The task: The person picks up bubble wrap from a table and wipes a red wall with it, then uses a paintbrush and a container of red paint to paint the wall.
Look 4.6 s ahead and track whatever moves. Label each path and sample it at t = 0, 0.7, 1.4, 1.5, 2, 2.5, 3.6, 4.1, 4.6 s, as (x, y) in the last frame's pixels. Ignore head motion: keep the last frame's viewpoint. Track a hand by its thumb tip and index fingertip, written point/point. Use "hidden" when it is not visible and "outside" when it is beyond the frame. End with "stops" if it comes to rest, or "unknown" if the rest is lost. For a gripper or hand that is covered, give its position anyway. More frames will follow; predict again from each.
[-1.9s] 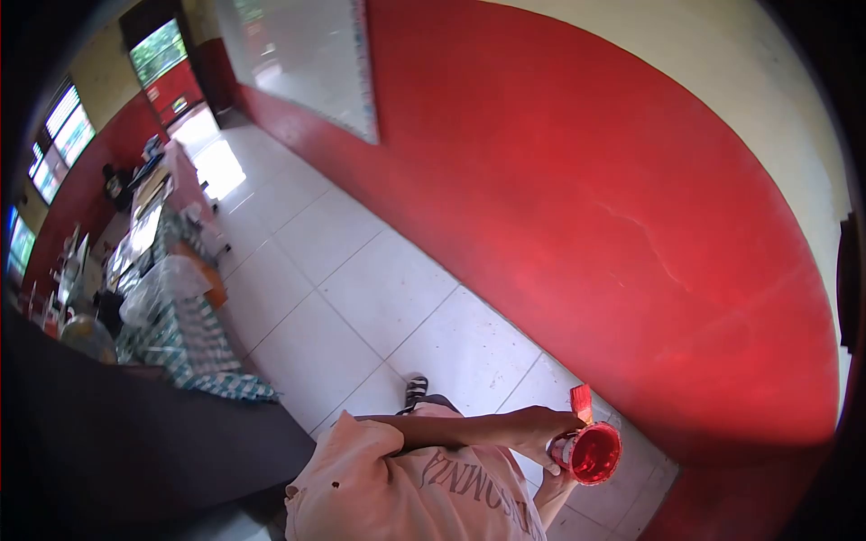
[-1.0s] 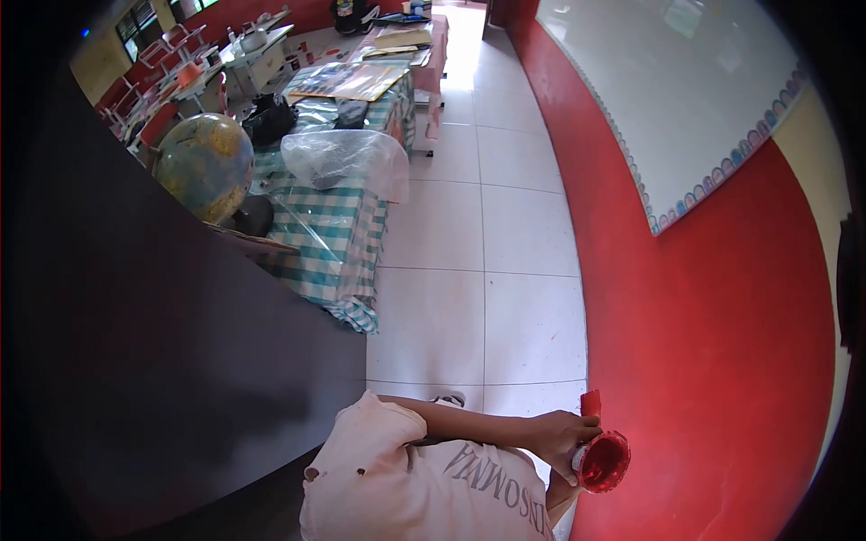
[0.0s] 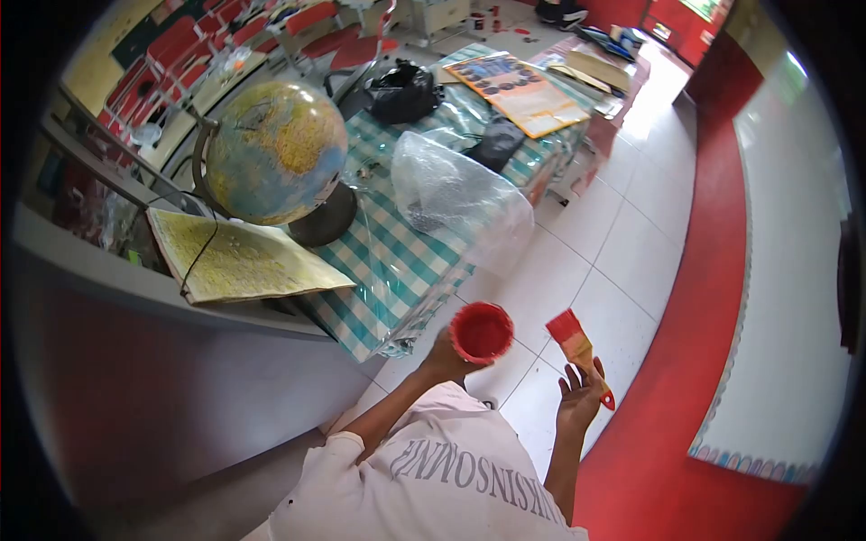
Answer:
cup of red paint: (480, 334) (384, 227) (390, 221) (393, 222) (403, 210) (405, 218) (408, 229) (400, 231) (400, 231)
paintbrush with red bristles: (579, 354) (365, 194) (382, 198) (385, 195) (402, 205) (405, 215) (406, 229) (395, 230) (395, 230)
sheet of bubble wrap: (457, 200) (457, 200) (457, 200) (457, 200) (457, 200) (457, 200) (478, 126) (511, 100) (480, 285)
left hand: (492, 364)/(483, 316) (401, 248)/(387, 242) (418, 243)/(398, 246) (419, 245)/(397, 248) (424, 241)/(388, 241) (424, 247)/(384, 250) (439, 276)/(404, 279) (450, 297)/(419, 306) (598, 334)/(525, 334)
right hand: (594, 370)/(594, 359) (402, 246)/(382, 241) (424, 242)/(406, 247) (426, 240)/(407, 246) (457, 164)/(437, 149) (488, 123)/(480, 118) (521, 90)/(520, 85) (549, 65)/(539, 65) (538, 211)/(522, 197)

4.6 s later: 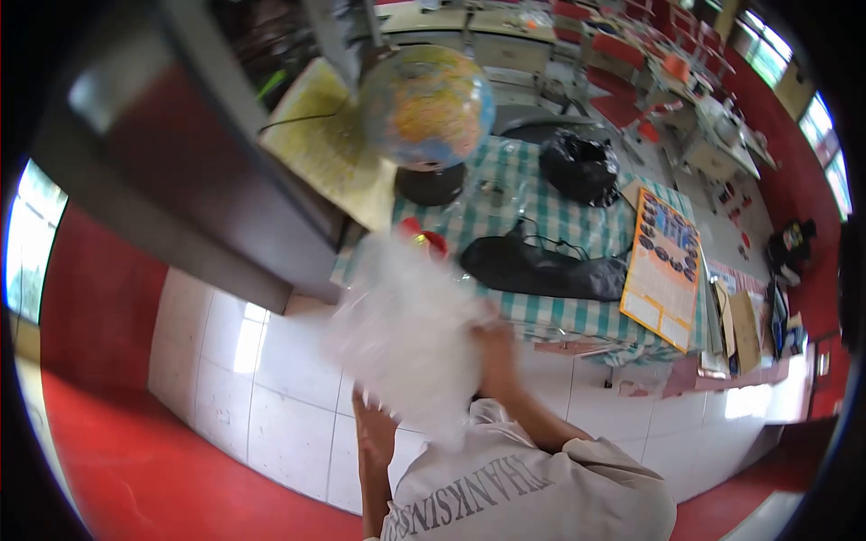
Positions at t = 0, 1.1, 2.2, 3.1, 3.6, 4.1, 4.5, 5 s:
sheet of bubble wrap: (403, 331) (180, 504) outside (157, 535) (137, 491) (144, 500) (220, 535) (206, 530)
left hand: (366, 438)/(365, 382) outside unknown
right hand: (470, 342)/(473, 319) (178, 519)/(175, 513) outside outside (144, 509)/(140, 503) (141, 500)/(139, 498) (189, 518)/(187, 518) (180, 523)/(175, 523)

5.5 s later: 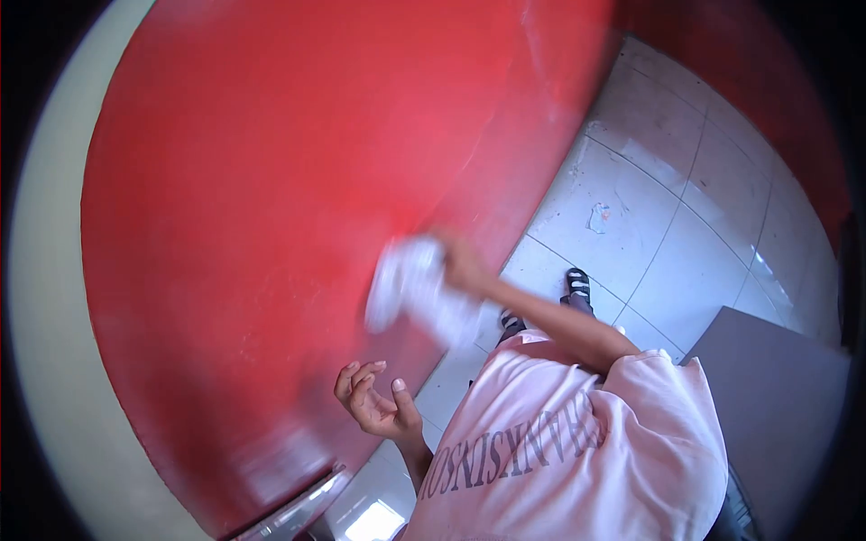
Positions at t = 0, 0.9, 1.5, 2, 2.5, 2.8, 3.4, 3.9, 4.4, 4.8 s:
sheet of bubble wrap: (417, 288) (443, 324) (479, 301) (539, 143) (582, 288) (580, 256) hidden hidden hidden hidden
left hand: (394, 382)/(371, 378) (466, 447)/(449, 440) (669, 351)/(662, 329) (661, 317)/(631, 303) (592, 315)/(584, 302) (612, 293)/(593, 283) (642, 255)/(613, 238) (657, 185)/(628, 176) (660, 40)/(638, 16) (689, 82)/(685, 88)
right hand: (443, 263)/(433, 235) (452, 322)/(450, 290) (525, 296)/(498, 279) (556, 179)/(553, 160) (596, 256)/(572, 235) (626, 294)/(602, 243) unknown

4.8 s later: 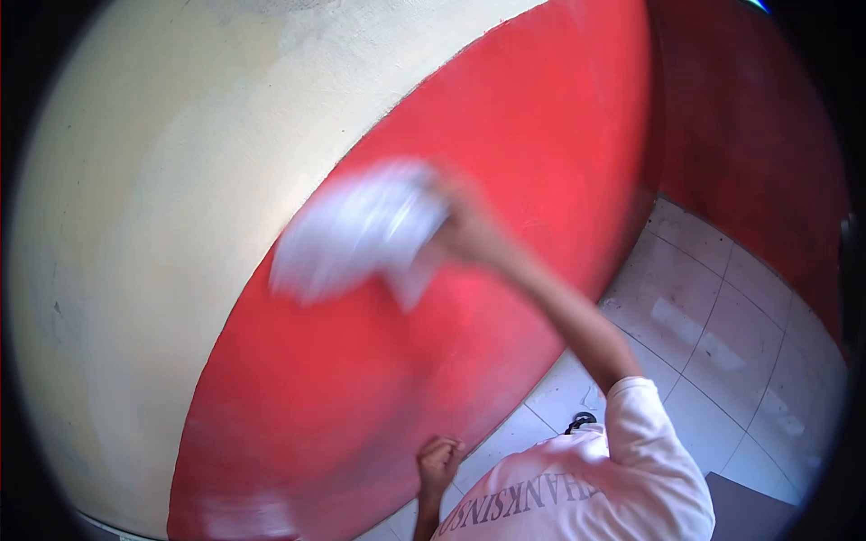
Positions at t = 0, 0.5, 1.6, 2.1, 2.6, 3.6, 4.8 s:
sheet of bubble wrap: (363, 230) (342, 325) (511, 257) (503, 257) (514, 250) (484, 269) (547, 124)
left hand: (459, 444)/(461, 445) (509, 469)/(510, 462) (506, 487)/(507, 481) (439, 319)/(429, 295) (468, 218)/(454, 186) (472, 210)/(451, 183) (478, 211)/(465, 166)
right hand: (448, 201)/(438, 167) (411, 301)/(371, 284) (545, 270)/(542, 254) (528, 268)/(529, 241) (542, 257)/(544, 234) (502, 304)/(516, 282) (547, 175)/(549, 155)

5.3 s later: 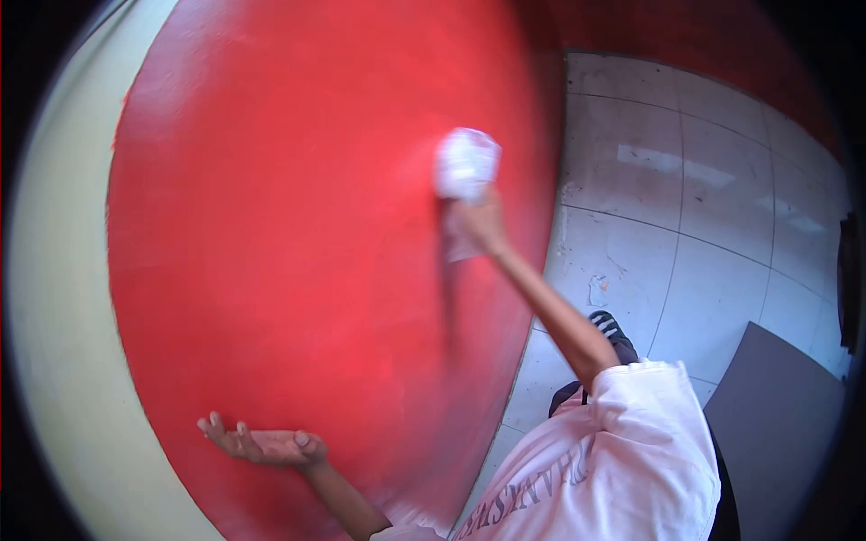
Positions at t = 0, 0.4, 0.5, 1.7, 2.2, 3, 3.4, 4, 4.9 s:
sheet of bubble wrap: (465, 173) (503, 281) (510, 321) hidden hidden outside (516, 82) (507, 28) outside
right hand: (460, 205)/(460, 183) (489, 300)/(485, 295) (500, 308)/(498, 305) unknown

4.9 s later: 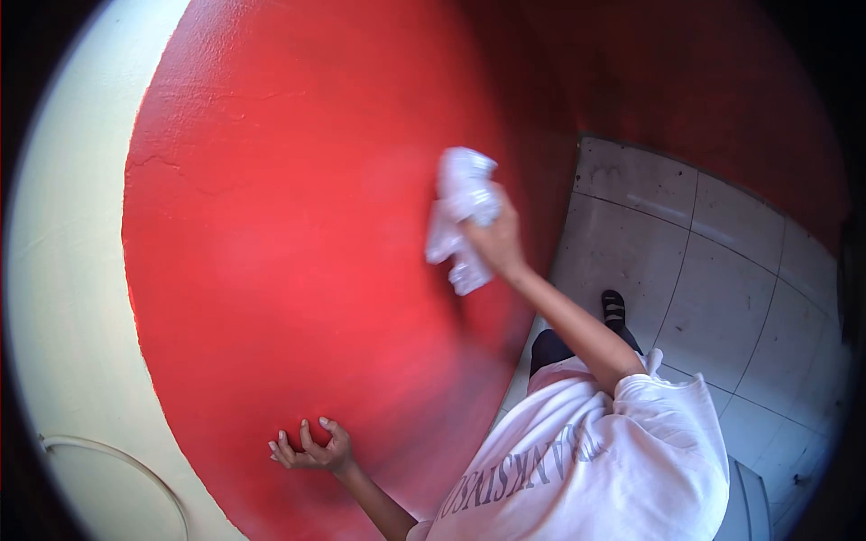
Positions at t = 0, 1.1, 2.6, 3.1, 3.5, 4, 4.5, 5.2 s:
sheet of bubble wrap: (461, 214) (544, 235) outside (277, 462) (545, 94) outside outside (141, 442)
left hand: (316, 420)/(302, 423) (320, 415)/(288, 421) (317, 424)/(290, 427) (331, 464)/(300, 471) (381, 422)/(340, 453) (564, 384)/(560, 384) (534, 231)/(527, 240) (574, 398)/(564, 397)
right hand: (463, 222)/(474, 192) (535, 204)/(538, 189) outside (324, 478)/(306, 491) (537, 80)/(537, 65) outside outside (191, 428)/(150, 449)

